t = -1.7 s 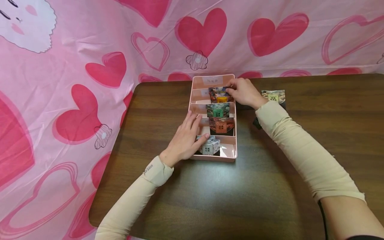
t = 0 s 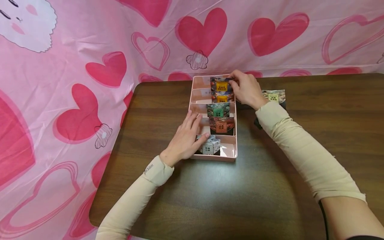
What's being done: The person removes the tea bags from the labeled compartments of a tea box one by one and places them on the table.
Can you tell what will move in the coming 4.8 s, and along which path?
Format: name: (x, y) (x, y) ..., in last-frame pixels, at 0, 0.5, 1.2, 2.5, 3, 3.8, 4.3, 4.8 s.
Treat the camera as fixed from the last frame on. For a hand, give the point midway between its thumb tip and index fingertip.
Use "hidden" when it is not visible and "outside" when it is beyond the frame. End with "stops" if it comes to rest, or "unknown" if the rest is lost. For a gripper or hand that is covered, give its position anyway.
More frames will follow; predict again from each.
dark tea bag with yellow label: (221, 85) (223, 83) (223, 79) (234, 80) (238, 88) (245, 98) (254, 100) (259, 111)
right hand: (230, 78) (231, 74) (234, 70) (245, 69) (248, 75) (254, 86) (263, 89) (266, 100)

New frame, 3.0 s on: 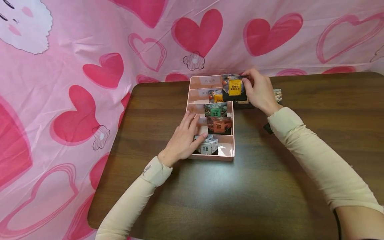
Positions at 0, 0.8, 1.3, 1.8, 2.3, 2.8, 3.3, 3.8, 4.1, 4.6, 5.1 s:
dark tea bag with yellow label: (235, 88) (241, 98) (250, 100) (255, 111) (246, 121) stops
right hand: (244, 75) (251, 86) (259, 89) (263, 100) (253, 112) stops

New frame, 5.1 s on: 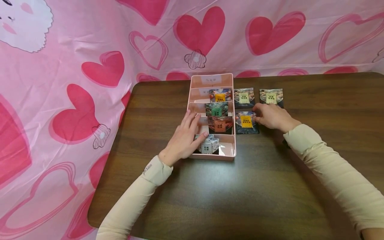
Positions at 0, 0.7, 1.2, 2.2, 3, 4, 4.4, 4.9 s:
right hand: (254, 115) (255, 111) (244, 96) (215, 93) (224, 93) (229, 98) (225, 99) (223, 95)

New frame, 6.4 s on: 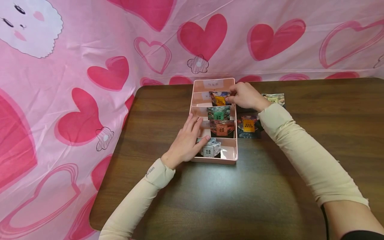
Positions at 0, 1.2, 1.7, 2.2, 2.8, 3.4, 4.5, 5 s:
dark tea bag with yellow label: (220, 99) (222, 94) (240, 94) (262, 101) (279, 114) (280, 127) stops
right hand: (228, 100) (232, 92) (250, 91) (274, 99) (290, 111) (291, 122) (292, 124) (294, 127)

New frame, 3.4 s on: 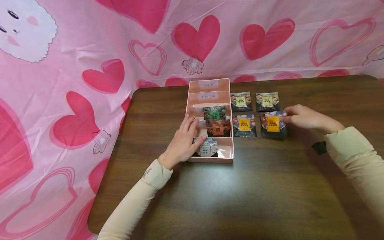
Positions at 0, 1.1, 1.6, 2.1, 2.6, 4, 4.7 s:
right hand: (284, 120) (286, 122) (288, 124) (287, 120) (267, 113) (225, 117) (223, 112)

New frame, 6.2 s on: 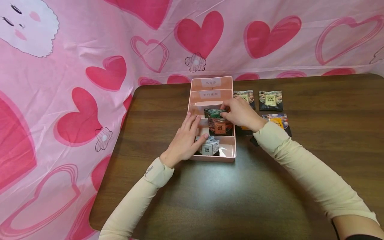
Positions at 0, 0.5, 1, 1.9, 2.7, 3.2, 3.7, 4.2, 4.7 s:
dark tea bag with green label: (215, 113) (215, 113) (215, 113) (217, 112) (218, 108) (219, 105) (222, 103) (228, 104) (238, 107)
right hand: (221, 113) (221, 113) (221, 113) (223, 110) (224, 102) (226, 96) (230, 92) (238, 93) (248, 97)

